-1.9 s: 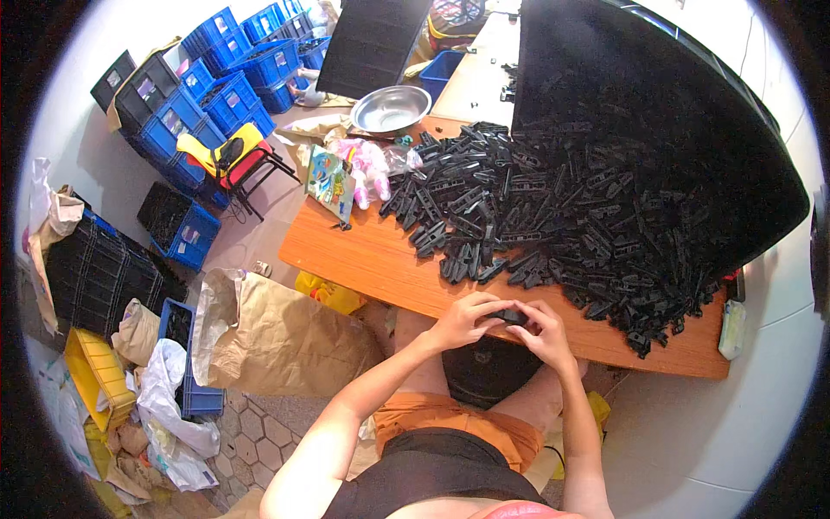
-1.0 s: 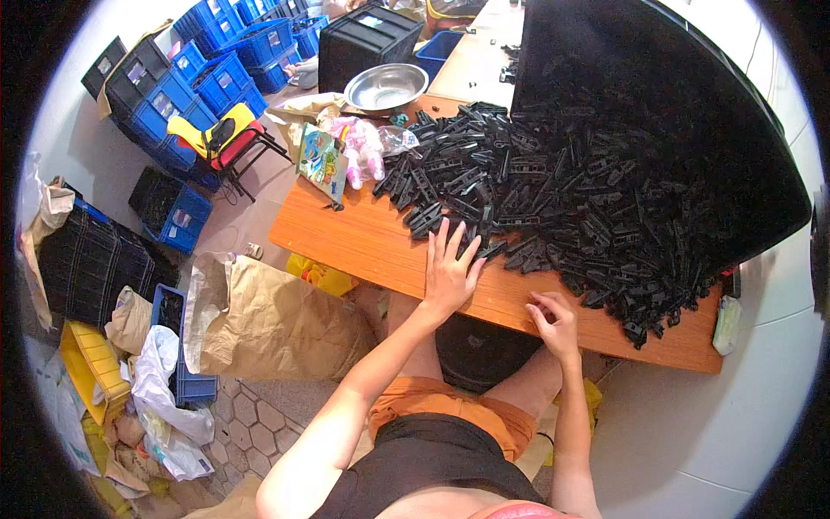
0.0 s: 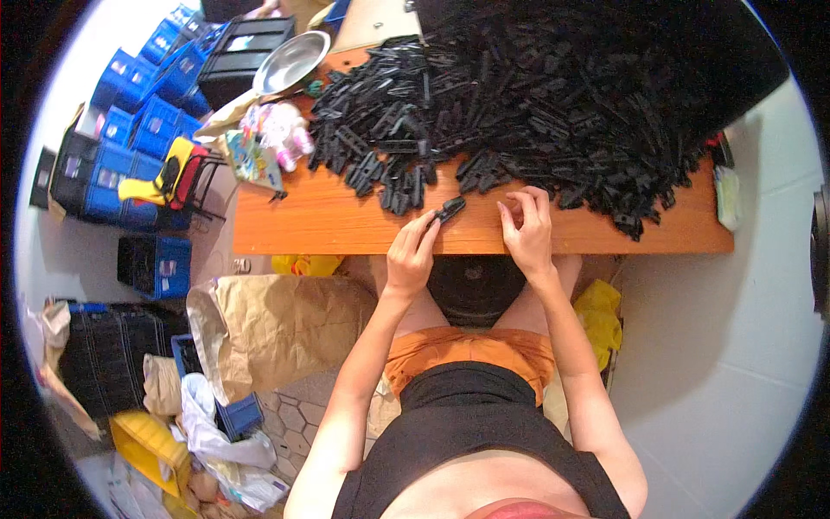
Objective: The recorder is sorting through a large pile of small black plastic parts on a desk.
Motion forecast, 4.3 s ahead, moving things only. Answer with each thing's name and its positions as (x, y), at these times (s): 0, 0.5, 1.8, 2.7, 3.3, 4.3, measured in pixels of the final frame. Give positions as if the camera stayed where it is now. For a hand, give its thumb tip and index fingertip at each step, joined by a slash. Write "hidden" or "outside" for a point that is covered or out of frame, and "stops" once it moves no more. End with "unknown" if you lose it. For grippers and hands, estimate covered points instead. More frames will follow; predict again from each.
long black plastic clip: (449, 209) (463, 215) (462, 230) (457, 249) hidden hidden
small black plastic cap: hidden (541, 191) (487, 225) (473, 247) hidden hidden
long black plastic clip: hidden hidden hidden hidden (446, 179) (473, 225)
small black plastic cap: hidden hidden hidden hidden (500, 181) (521, 204)
left hand: (426, 233)/(432, 219) (459, 231)/(453, 213) (465, 237)/(460, 206) (457, 224)/(453, 205) (440, 205)/(438, 191) (451, 230)/(455, 217)
right hand: (503, 208)/(511, 196) (545, 200)/(549, 186) (496, 234)/(492, 216) (482, 257)/(476, 239) (504, 198)/(507, 181) (517, 213)/(521, 193)

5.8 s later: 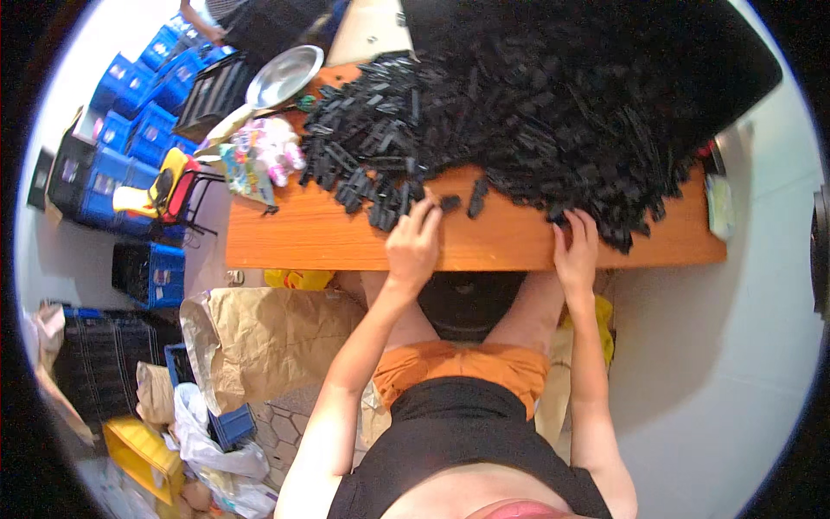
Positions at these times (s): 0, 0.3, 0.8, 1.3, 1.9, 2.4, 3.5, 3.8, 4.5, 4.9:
long black plastic clip: (445, 205) (440, 218) (454, 253) (460, 243) (458, 245) (455, 248) hidden hidden hidden hidden
small black plastic cap: (559, 218) (554, 218) (552, 243) (506, 238) (483, 244) (475, 250) hidden hidden hidden hidden
long black plastic clip: (476, 197) (476, 197) (476, 197) (476, 197) (476, 197) (476, 197) (469, 216) (475, 213) (476, 224) (475, 223)
left hand: (432, 222)/(434, 213) (437, 234)/(432, 219) (455, 256)/(453, 244) (450, 252)/(453, 227) (448, 253)/(448, 227) (447, 256)/(448, 232) (460, 234)/(462, 217) (464, 234)/(466, 217) (474, 240)/(475, 224) (477, 239)/(476, 220)
right hand: (557, 227)/(566, 214) (547, 225)/(563, 212) (559, 238)/(559, 228) (504, 246)/(514, 234) (485, 252)/(482, 235) (473, 254)/(471, 237) (613, 208)/(629, 212) (592, 204)/(614, 211) (581, 180)/(614, 175) (574, 189)/(609, 192)

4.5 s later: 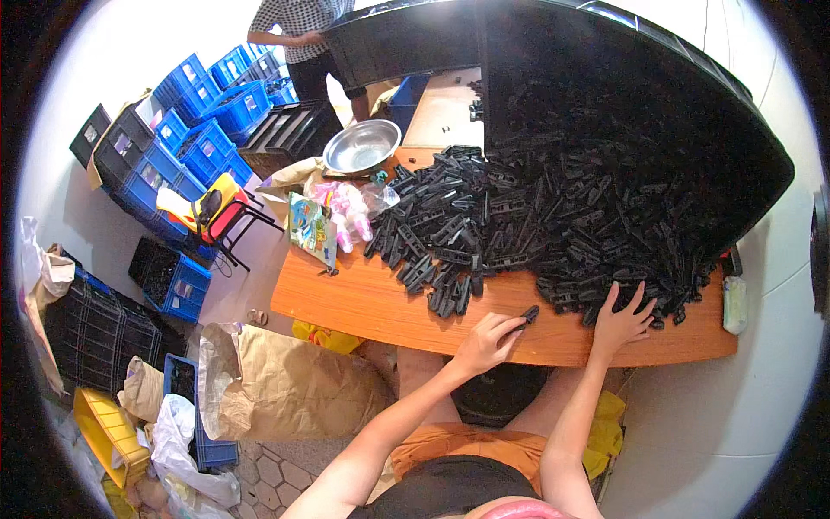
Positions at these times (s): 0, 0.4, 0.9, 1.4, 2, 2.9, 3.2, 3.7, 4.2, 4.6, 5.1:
long black plastic clip: (524, 320) (523, 319) (523, 314) (525, 321) (523, 322) (523, 326) (524, 324) (510, 332) (509, 332) (515, 332) (515, 338)
small black plastic cap: hidden hidden hidden hidden hidden (569, 336) (581, 330) (542, 326) (528, 336) stops
left hand: (517, 334)/(520, 320) (519, 333)/(522, 317) (518, 328)/(520, 310) (510, 330)/(512, 318) (507, 330)/(510, 317) (511, 331)/(511, 319) (511, 330)/(512, 316) (496, 336)/(500, 322) (499, 336)/(503, 323) (500, 335)/(505, 321) (501, 340)/(509, 325)
right hand: (615, 287)/(644, 282) (607, 295)/(637, 298) (602, 303)/(638, 297) (613, 336)/(641, 325) (579, 341)/(599, 326) (576, 345)/(578, 336) (581, 338)/(583, 327) (540, 332)/(543, 316) (524, 341)/(527, 323) (533, 343)/(533, 327) (528, 346)/(530, 329)

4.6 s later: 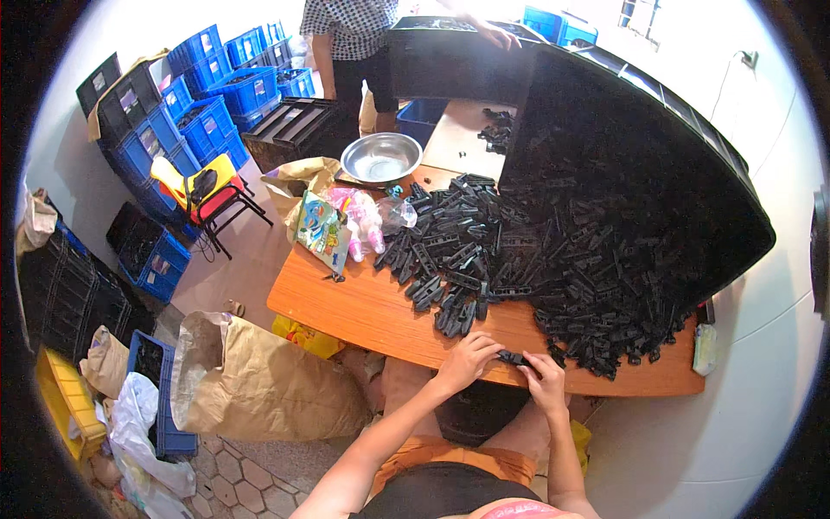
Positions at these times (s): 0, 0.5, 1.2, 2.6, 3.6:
small black plastic cap: hidden hidden hidden (543, 355) (523, 359)
left hand: (493, 358)/(500, 345) (493, 363)/(502, 350) (479, 341)/(481, 323) (483, 346)/(486, 331) (484, 351)/(489, 334)
right hand: (522, 368)/(525, 353) (517, 370)/(521, 355) (531, 378)/(539, 361) (545, 364)/(553, 353) (524, 368)/(532, 356)

